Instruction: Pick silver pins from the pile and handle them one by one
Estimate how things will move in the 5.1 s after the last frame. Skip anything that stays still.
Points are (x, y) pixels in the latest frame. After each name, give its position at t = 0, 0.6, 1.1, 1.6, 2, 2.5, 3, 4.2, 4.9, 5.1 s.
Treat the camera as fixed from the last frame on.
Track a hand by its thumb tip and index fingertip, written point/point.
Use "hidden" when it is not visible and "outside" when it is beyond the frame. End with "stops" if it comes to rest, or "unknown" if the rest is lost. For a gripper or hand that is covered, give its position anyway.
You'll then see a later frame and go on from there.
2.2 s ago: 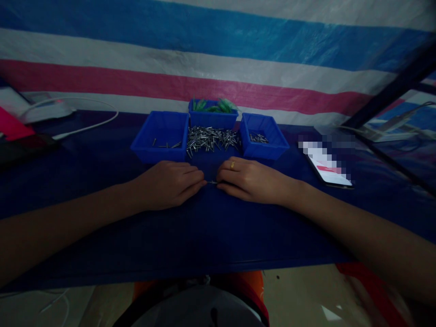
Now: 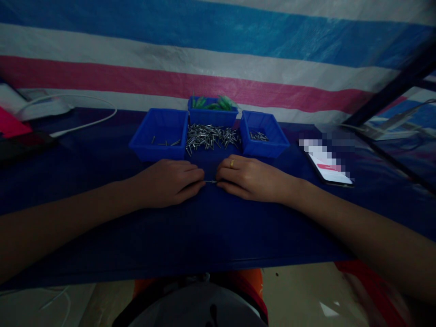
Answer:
left hand: (202, 183)/(194, 187) (203, 184)/(195, 187) (202, 184)/(194, 188) (202, 184)/(194, 187) (203, 184)/(195, 187) (205, 181)/(194, 185) (204, 183)/(193, 186) (205, 186)/(210, 178) (207, 187)/(208, 183) (207, 187)/(208, 183)

